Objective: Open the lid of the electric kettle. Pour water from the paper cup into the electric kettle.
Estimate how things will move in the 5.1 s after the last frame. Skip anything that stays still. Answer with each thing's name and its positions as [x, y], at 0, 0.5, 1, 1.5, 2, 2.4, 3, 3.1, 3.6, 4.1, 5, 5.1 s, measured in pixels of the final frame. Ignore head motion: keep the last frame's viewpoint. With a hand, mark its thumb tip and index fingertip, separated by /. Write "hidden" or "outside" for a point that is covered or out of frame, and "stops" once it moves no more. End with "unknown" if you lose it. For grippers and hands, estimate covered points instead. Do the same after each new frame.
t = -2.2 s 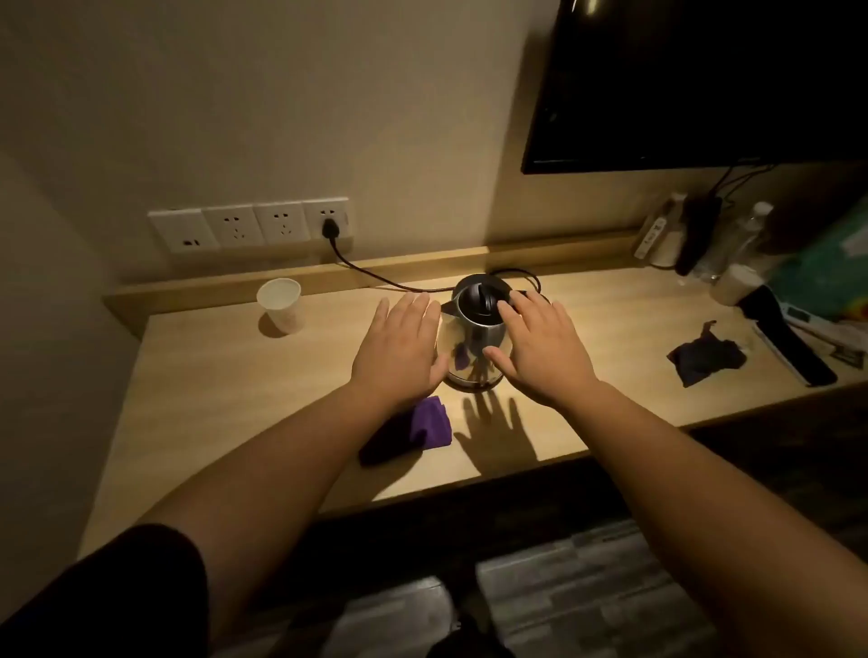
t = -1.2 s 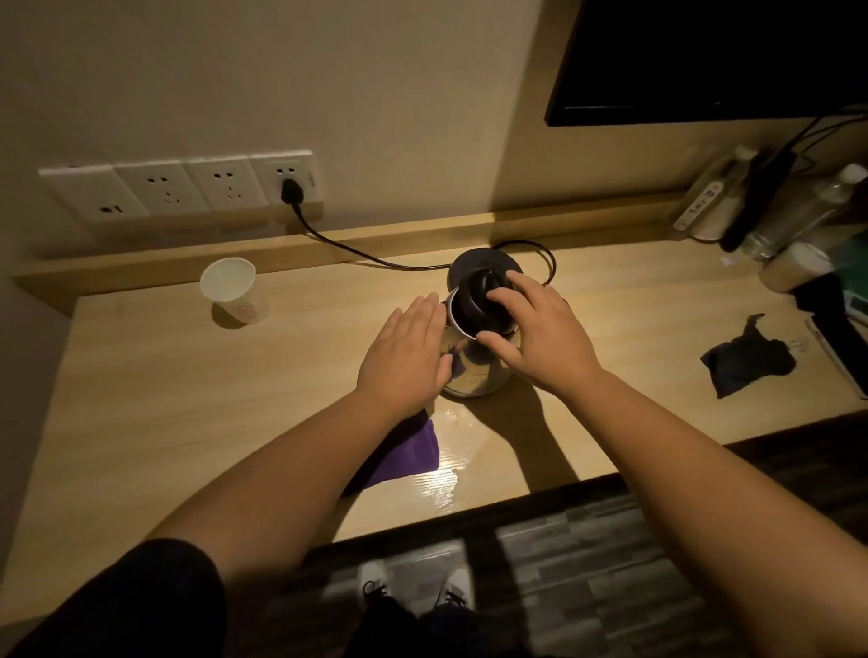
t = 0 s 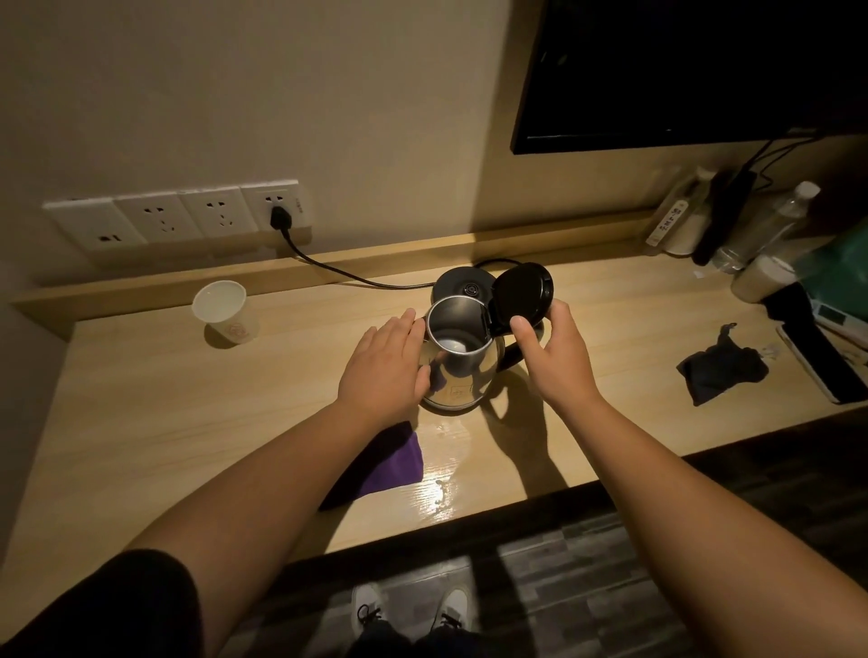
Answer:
white paper cup: [225, 311] [225, 311] [225, 311] [225, 311] [225, 311] [225, 309] [244, 318] [258, 315] [338, 279] [383, 285] [410, 293] [412, 293]
left hand: [426, 363]/[418, 317] [413, 368]/[395, 346] [328, 413]/[302, 381] [258, 421]/[233, 392] [242, 354]/[209, 330] [254, 326]/[201, 301] [268, 335]/[229, 309] [283, 333]/[242, 301] [356, 313]/[319, 257] [388, 323]/[369, 256] [399, 325]/[406, 263] [400, 325]/[410, 264]
right hand: [514, 318]/[525, 304] [512, 375]/[524, 358] [389, 432]/[393, 400] [359, 440]/[379, 430] [373, 443]/[393, 422] [372, 442]/[394, 420] [374, 445]/[392, 420] [373, 444]/[392, 421] [371, 442]/[389, 416] stops

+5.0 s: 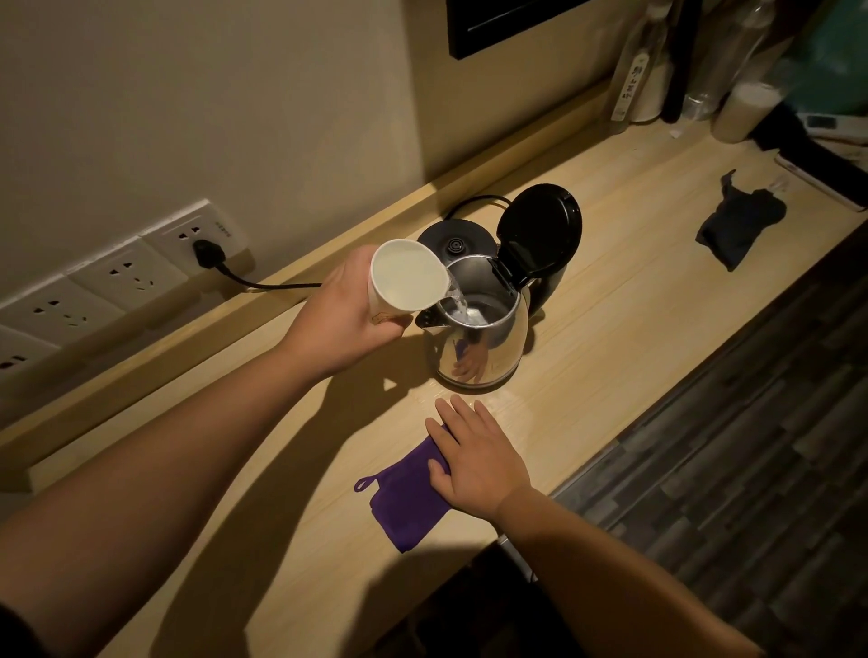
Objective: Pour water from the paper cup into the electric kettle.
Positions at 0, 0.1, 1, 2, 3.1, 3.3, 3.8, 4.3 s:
white paper cup: [406, 279] [408, 279] [413, 278] [414, 274] [414, 270] [412, 270] [417, 268] [423, 269]
left hand: [407, 321]/[385, 247] [408, 321]/[390, 246] [413, 318]/[400, 242] [409, 314]/[406, 238] [398, 309]/[404, 235] [395, 307]/[405, 234] [401, 311]/[410, 233] [404, 315]/[418, 236]

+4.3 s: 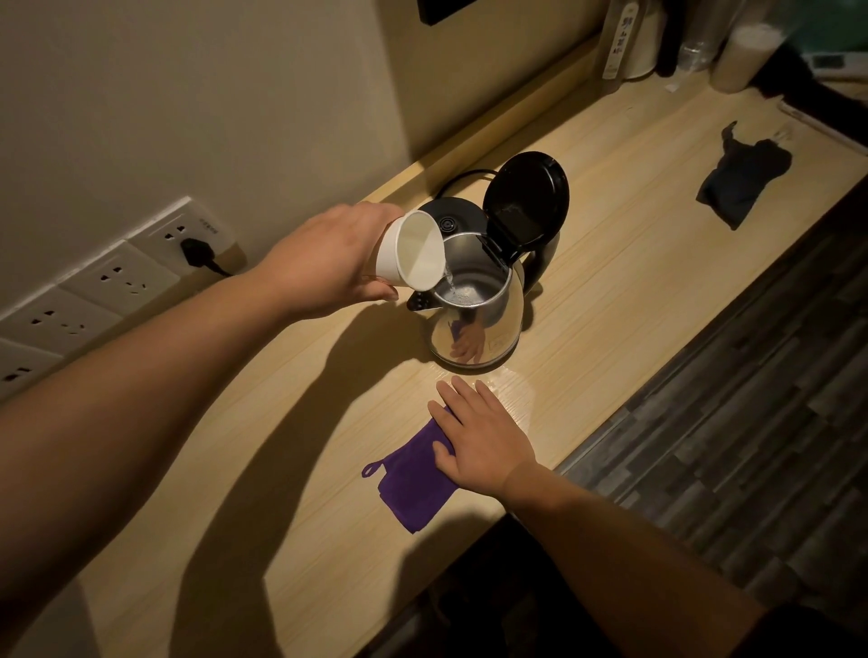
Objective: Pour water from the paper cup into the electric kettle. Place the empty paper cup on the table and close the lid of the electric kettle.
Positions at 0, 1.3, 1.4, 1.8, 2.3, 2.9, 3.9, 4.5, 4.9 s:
white paper cup: [410, 251] [420, 241] [420, 240] [424, 241] [428, 245] [441, 253] [291, 421] [195, 417] [190, 372]
left hand: [395, 299]/[403, 217] [401, 287]/[420, 204] [402, 287]/[421, 202] [408, 286]/[426, 198] [413, 286]/[436, 199] [415, 278]/[459, 204] [330, 433]/[244, 413] [221, 440]/[171, 411] [208, 393]/[168, 365]
right hand: [431, 439]/[432, 400] [430, 439]/[433, 403] [429, 440]/[434, 404] [429, 440]/[432, 403] [431, 438]/[432, 400] [431, 441]/[432, 403] [343, 391]/[323, 362] [225, 428]/[204, 381] [202, 395]/[197, 351]

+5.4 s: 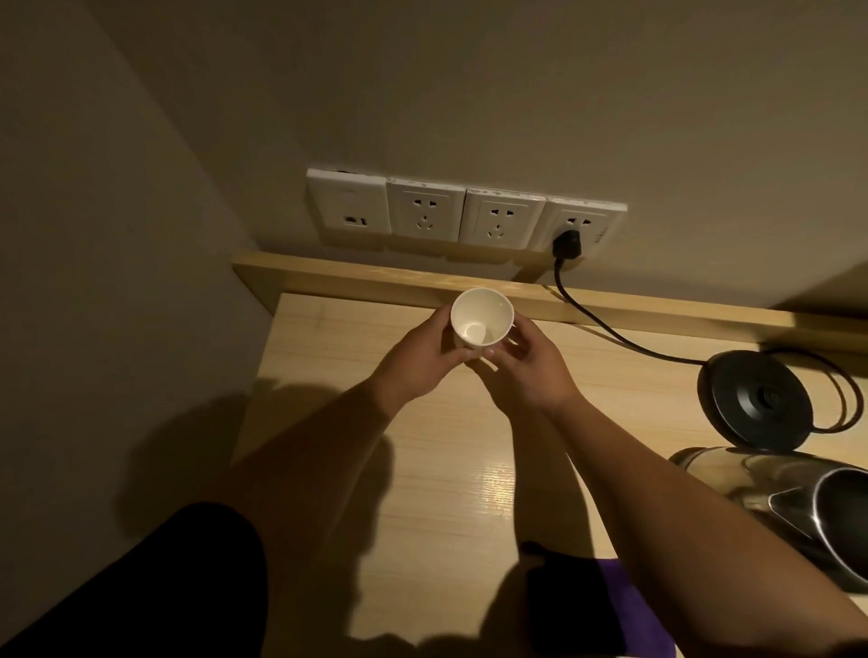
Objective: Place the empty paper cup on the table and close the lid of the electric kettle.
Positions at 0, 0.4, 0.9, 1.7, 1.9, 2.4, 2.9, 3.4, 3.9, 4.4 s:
steel electric kettle with black lid: [793, 509] [793, 509] [793, 509] [793, 509] [793, 509] [788, 518] [766, 509] [758, 503] stops
left hand: [484, 352]/[467, 303] [453, 383]/[434, 335] [474, 457]/[448, 392] [713, 619]/[677, 534] [787, 611]/[757, 523] [786, 557]/[798, 488] [751, 557]/[787, 486] stops
right hand: [483, 350]/[498, 308] [506, 375]/[516, 340] [528, 464]/[537, 405] outside/[803, 626] outside outside outside [846, 549]/[843, 503] stops

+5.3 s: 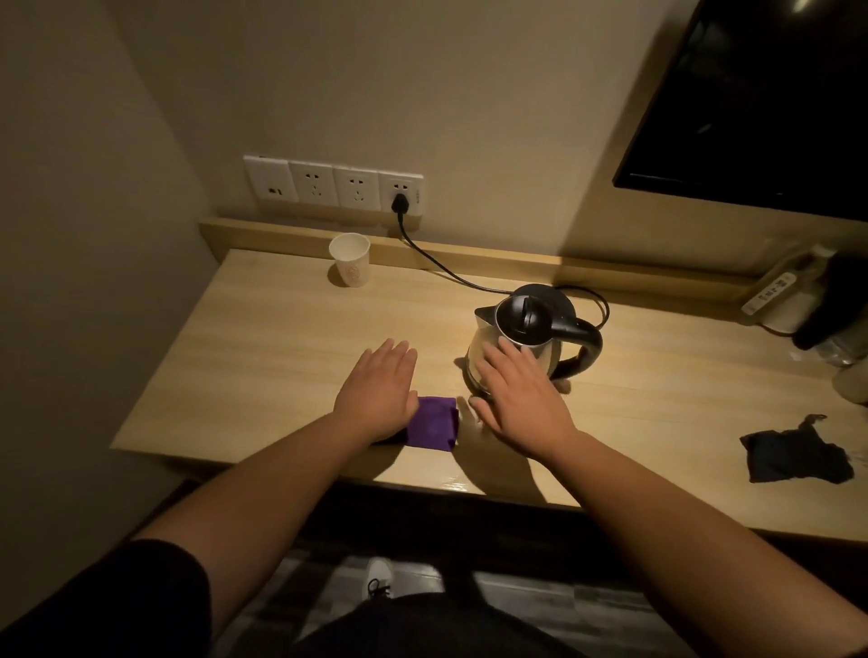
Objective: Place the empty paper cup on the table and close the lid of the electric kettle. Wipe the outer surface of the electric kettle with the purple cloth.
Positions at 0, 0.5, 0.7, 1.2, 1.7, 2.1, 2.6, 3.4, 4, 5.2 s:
steel electric kettle with black lid: [518, 342] [518, 342] [518, 342] [518, 342] [518, 342] [518, 342] [515, 350] [517, 347] [521, 354] [548, 348]
purple cloth: [427, 423] [427, 423] [420, 417] [415, 431] [412, 457] [412, 430] [422, 358] [449, 313] [465, 309] [517, 297]
left hand: [416, 387]/[412, 344] [399, 419]/[395, 383] [416, 428]/[414, 392] [417, 451]/[416, 413] [406, 474]/[402, 450] [407, 436]/[407, 414] [415, 363]/[407, 355] [438, 321]/[426, 318] [458, 317]/[453, 310] [509, 311]/[508, 295]
right hand: [470, 394]/[475, 357] [435, 429]/[433, 403] [438, 434]/[436, 405] [435, 454]/[434, 424] [428, 481]/[425, 448] [450, 446]/[459, 419] [560, 339]/[599, 336] [524, 271]/[537, 257] [510, 284]/[524, 262] [552, 283]/[550, 254]

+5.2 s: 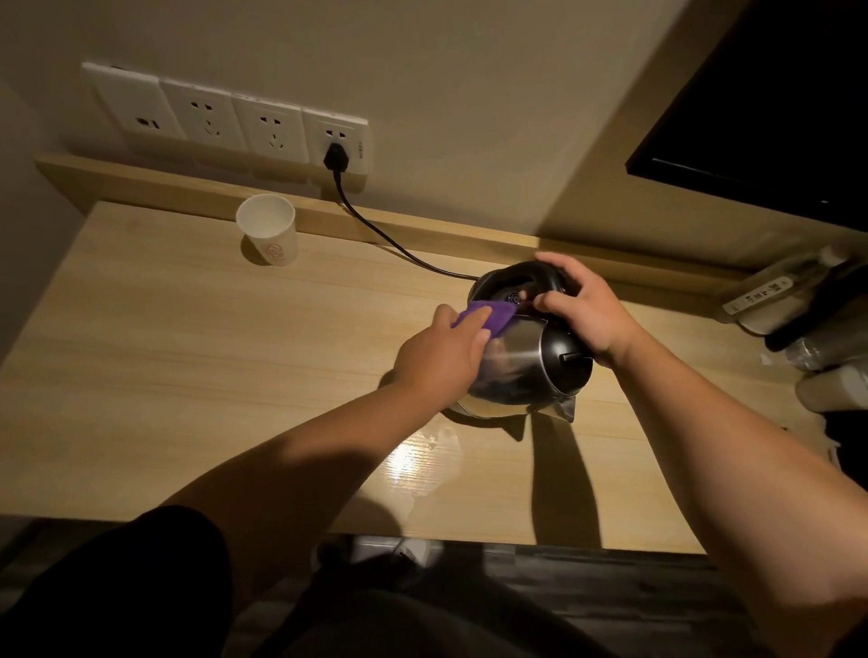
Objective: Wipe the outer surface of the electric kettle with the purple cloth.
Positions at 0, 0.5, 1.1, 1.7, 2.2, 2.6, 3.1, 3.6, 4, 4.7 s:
steel electric kettle with black lid: [518, 362] [517, 357] [501, 353] [499, 361] [493, 348] [499, 347] [495, 368] [498, 358] [501, 349] [492, 344]
purple cloth: [488, 317] [523, 326] [443, 323] [429, 359] [504, 357] [416, 385] [454, 312] [434, 320] [438, 383] [443, 356]
left hand: [476, 328]/[476, 304] [520, 349]/[517, 316] [439, 342]/[434, 316] [419, 396]/[421, 354] [483, 404]/[502, 355] [401, 424]/[413, 382] [450, 303]/[461, 293] [427, 336]/[428, 313] [435, 421]/[434, 384] [436, 383]/[439, 345]
right hand: [533, 299]/[533, 256] [539, 292]/[547, 256] [540, 294]/[542, 272] [534, 301]/[533, 285] [533, 293]/[540, 276] [548, 302]/[542, 297] [535, 303]/[535, 277] [539, 294]/[543, 268] [550, 293]/[553, 274] [547, 300]/[548, 290]

